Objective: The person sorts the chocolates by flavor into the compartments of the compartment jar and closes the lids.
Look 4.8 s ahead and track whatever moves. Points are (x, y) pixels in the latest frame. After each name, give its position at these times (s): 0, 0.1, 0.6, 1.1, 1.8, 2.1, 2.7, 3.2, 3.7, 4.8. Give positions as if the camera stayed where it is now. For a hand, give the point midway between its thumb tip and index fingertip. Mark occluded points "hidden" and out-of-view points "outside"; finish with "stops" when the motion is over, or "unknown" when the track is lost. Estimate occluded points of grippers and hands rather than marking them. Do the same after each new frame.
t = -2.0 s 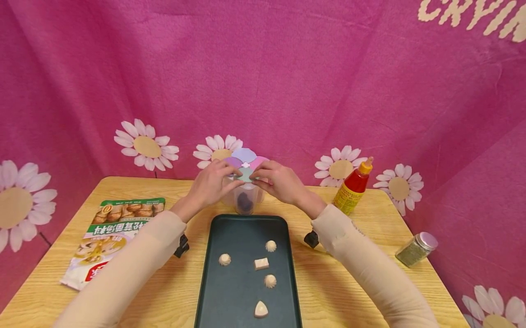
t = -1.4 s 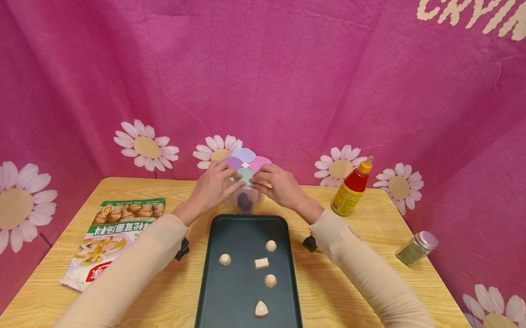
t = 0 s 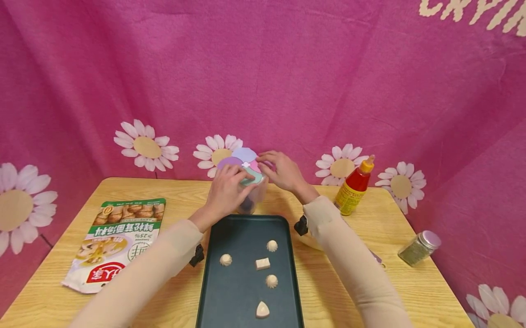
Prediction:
yellow-tipped tongs: hidden hidden (328, 243) (328, 243) (328, 243) (328, 243) (328, 243) (328, 243) (328, 243) (339, 242)
left hand: (259, 183) (257, 183) (246, 181) (241, 170) (247, 173) (247, 174) (246, 174) (250, 171) (255, 168) (254, 167)
right hand: (261, 164) (262, 165) (271, 173) (267, 180) (260, 183) (261, 183) (262, 179) (270, 172) (276, 170) (342, 237)

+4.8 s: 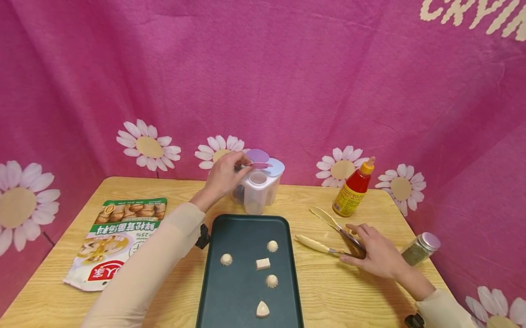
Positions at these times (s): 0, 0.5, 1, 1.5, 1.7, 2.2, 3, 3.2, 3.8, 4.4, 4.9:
yellow-tipped tongs: (339, 242) (338, 242) (341, 236) (329, 242) (322, 245) (312, 247) (309, 224) (308, 209) (299, 184) (311, 198) (309, 234)
round white chocolate: (273, 246) (273, 246) (273, 246) (273, 246) (273, 246) (272, 246) (267, 218) (266, 201) (259, 176) (256, 206) (256, 206)
right hand: (342, 238) (341, 243) (343, 237) (330, 240) (322, 243) (315, 246) (314, 225) (313, 212) (303, 189) (316, 200) (315, 233)

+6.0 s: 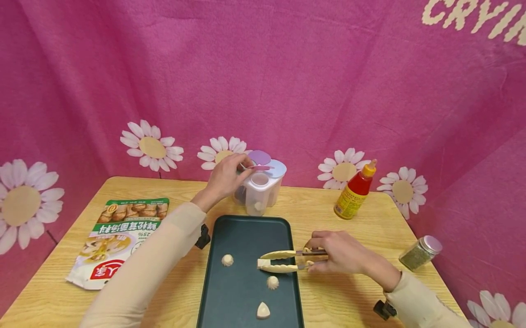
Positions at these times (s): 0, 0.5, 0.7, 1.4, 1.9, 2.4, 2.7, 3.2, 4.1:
yellow-tipped tongs: (303, 261) (305, 245) (307, 227) (303, 186) (304, 187) (319, 212) (322, 234) (318, 271) (314, 281)
rectangular white chocolate: (264, 263) (264, 244) (265, 224) (264, 177) hidden hidden hidden hidden hidden
right hand: (308, 257) (310, 244) (313, 229) (309, 189) (311, 189) (324, 214) (327, 235) (322, 268) (318, 279)

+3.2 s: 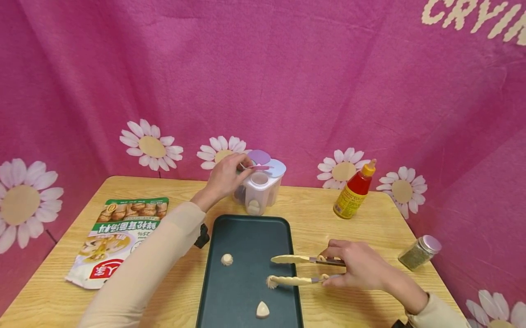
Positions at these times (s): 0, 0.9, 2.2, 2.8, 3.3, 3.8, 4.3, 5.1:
yellow-tipped tongs: (317, 271) (313, 280) (302, 185) (308, 197) (315, 238) (309, 284) (307, 301) (307, 272)
round ridged white chocolate: (272, 282) (270, 282) (262, 176) hidden hidden hidden hidden hidden
triangular white chocolate: (263, 310) (263, 310) (263, 310) (263, 310) (263, 310) (263, 310) (263, 310) (262, 273)
right hand: (322, 268) (318, 278) (307, 188) (314, 200) (321, 238) (313, 281) (309, 297) (312, 270)

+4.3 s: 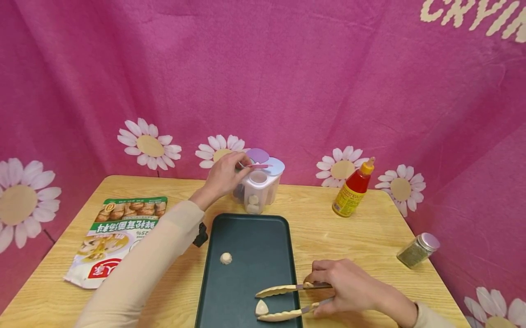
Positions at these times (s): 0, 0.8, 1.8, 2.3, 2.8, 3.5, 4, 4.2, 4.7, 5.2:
yellow-tipped tongs: (307, 299) (306, 270) (300, 188) (301, 188) (295, 225) (268, 255) (265, 255) (267, 255) (291, 236) (303, 197)
triangular white chocolate: (261, 308) (262, 272) (261, 179) hidden hidden hidden hidden hidden hidden hidden
round white chocolate: (226, 258) (226, 258) (226, 258) (226, 258) (226, 258) (226, 258) (225, 260) (226, 260) (248, 232) (262, 187)
right hand: (308, 295) (310, 268) (306, 192) (307, 192) (299, 225) (275, 252) (271, 252) (274, 253) (297, 236) (311, 202)

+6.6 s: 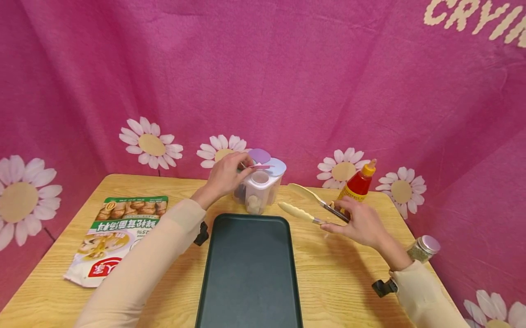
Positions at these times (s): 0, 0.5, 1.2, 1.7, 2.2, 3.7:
yellow-tipped tongs: (323, 214) (332, 230) (338, 242) (337, 244) (337, 244) hidden
left hand: (257, 169) (257, 169) (257, 169) (257, 170) (257, 171) (259, 183)
right hand: (328, 217) (336, 228) (341, 241) (340, 226) (295, 189) (267, 184)

